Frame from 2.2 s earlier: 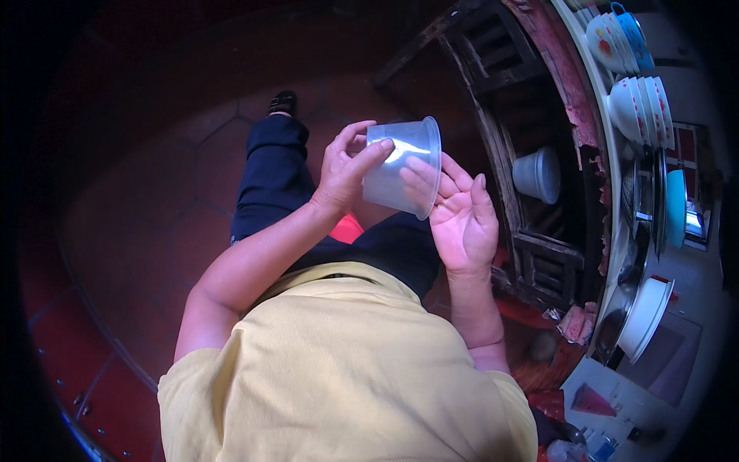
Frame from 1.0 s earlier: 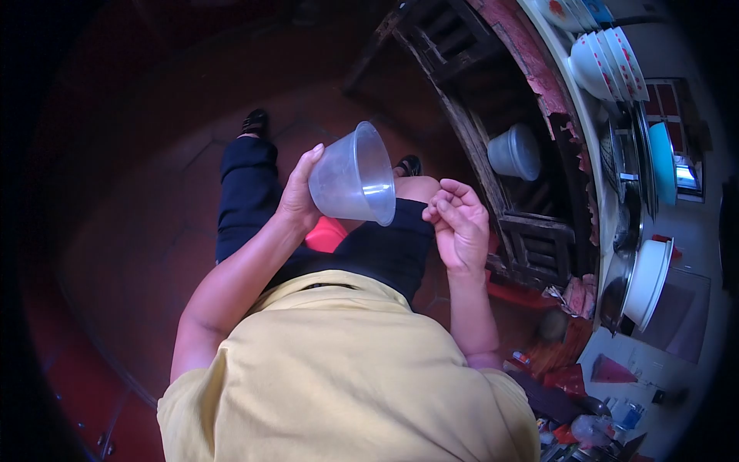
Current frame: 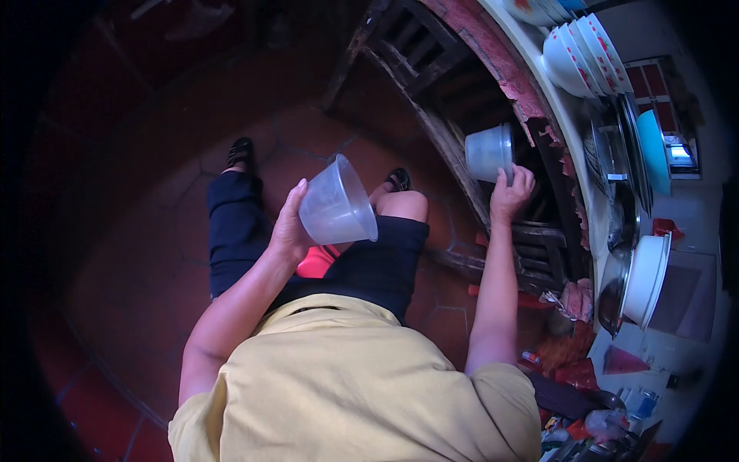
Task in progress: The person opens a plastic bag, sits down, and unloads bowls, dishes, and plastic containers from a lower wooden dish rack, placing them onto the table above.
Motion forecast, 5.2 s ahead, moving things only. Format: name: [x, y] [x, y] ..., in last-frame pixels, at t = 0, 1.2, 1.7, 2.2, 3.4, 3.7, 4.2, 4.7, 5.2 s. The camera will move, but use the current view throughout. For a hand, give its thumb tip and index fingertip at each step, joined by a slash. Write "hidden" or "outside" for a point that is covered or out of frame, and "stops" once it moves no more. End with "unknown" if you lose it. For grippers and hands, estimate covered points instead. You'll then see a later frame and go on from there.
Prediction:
clear plastic container: hidden [366, 212] hidden [644, 32] hidden hidden hidden hidden hidden
translucent plastic tub: [490, 154] [431, 232] hidden hidden hidden hidden hidden hidden hidden
right hand: [502, 170]/[510, 166] [448, 233]/[420, 210] unknown

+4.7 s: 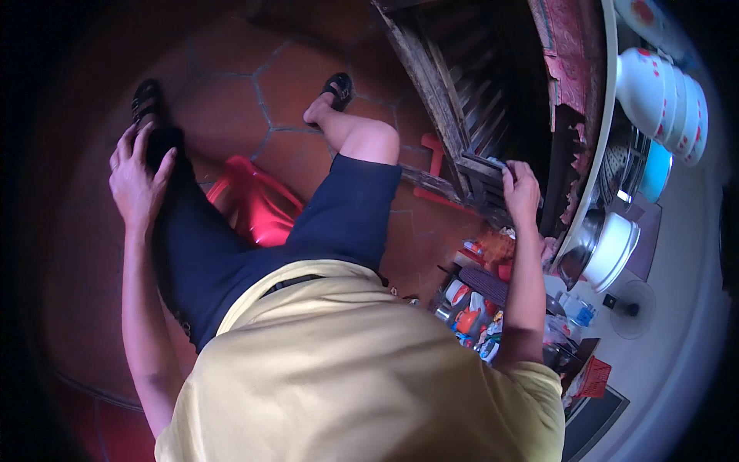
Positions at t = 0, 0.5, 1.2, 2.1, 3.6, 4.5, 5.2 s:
stack of white floral bowls: hidden hidden hidden hidden [494, 168] [482, 119] [522, 251]
left hand: [165, 148]/[148, 123] [158, 138]/[144, 113] [161, 129]/[149, 104] [161, 129]/[149, 105] [152, 135]/[139, 112] [147, 164]/[129, 144] [166, 171]/[147, 147]
right hand: [507, 170]/[510, 165] [502, 154]/[504, 154] [495, 173]/[494, 176] [496, 168]/[496, 169] [497, 154]/[502, 152] [497, 147]/[488, 123] [543, 264]/[556, 235]

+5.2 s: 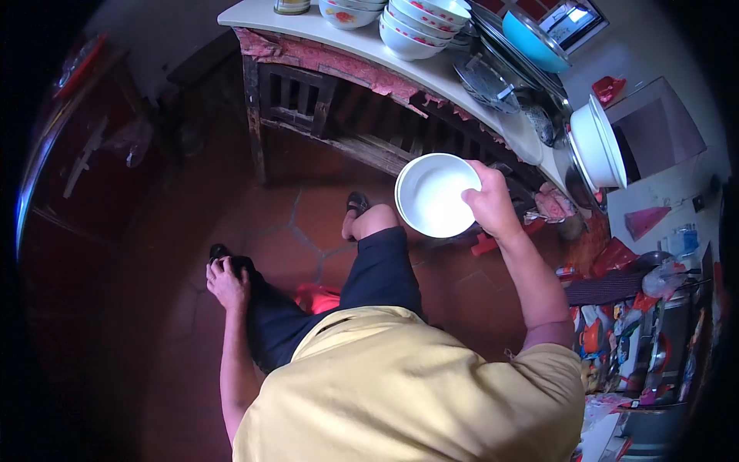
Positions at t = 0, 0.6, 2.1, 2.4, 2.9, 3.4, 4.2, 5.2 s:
stack of white floral bowls: [439, 195] [372, 237] [564, 159] [569, 177] [557, 143] [540, 110] stops
round clear plastic lid: [522, 137] [522, 137] [522, 137] [529, 139] [487, 188] [466, 188] [516, 101] hidden
left hand: [241, 271]/[226, 258] [369, 242]/[350, 215] [516, 152]/[510, 160] [520, 141]/[520, 152] [465, 192]/[463, 207] [446, 188]/[444, 205] [469, 172]/[475, 195] [372, 219]/[370, 218]
right hand: [467, 191]/[456, 165] [395, 226]/[379, 206] [574, 179]/[558, 169] [580, 198]/[563, 187] [568, 159]/[556, 150] [563, 112]/[549, 121] [551, 143]/[554, 128] [419, 259]/[437, 240]

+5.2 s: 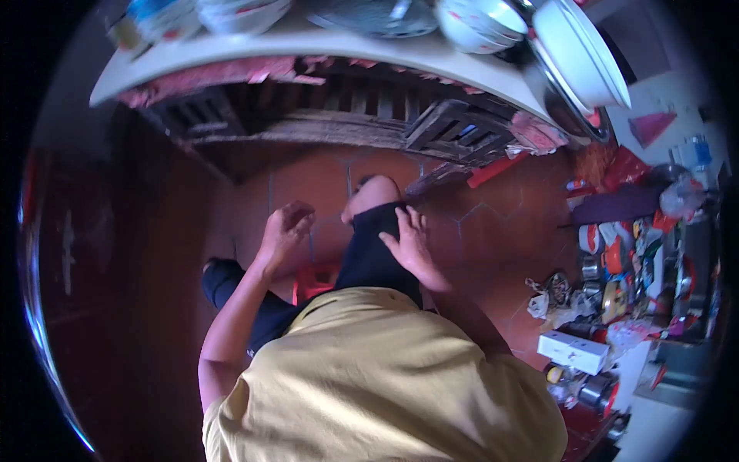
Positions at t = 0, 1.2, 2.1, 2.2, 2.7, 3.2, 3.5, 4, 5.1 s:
white bowl with red flowers: hidden hidden [331, 174] [332, 191] [373, 205] outside outside [488, 7] hidden
left hand: [308, 217]/[309, 213] [394, 97]/[387, 96] [328, 180]/[327, 188] [324, 198]/[326, 208] [350, 213]/[342, 216] [310, 240]/[310, 231] [286, 251]/[286, 245] [283, 250]/[284, 247] [260, 240]/[258, 241]
right hand: [383, 235]/[400, 208] [414, 199]/[437, 182] [381, 202]/[397, 184] [378, 205]/[391, 188] [405, 216]/[409, 197] [552, 15]/[543, 11] [533, 10]/[525, 16] [547, 10]/[544, 20] [357, 79]/[369, 65]

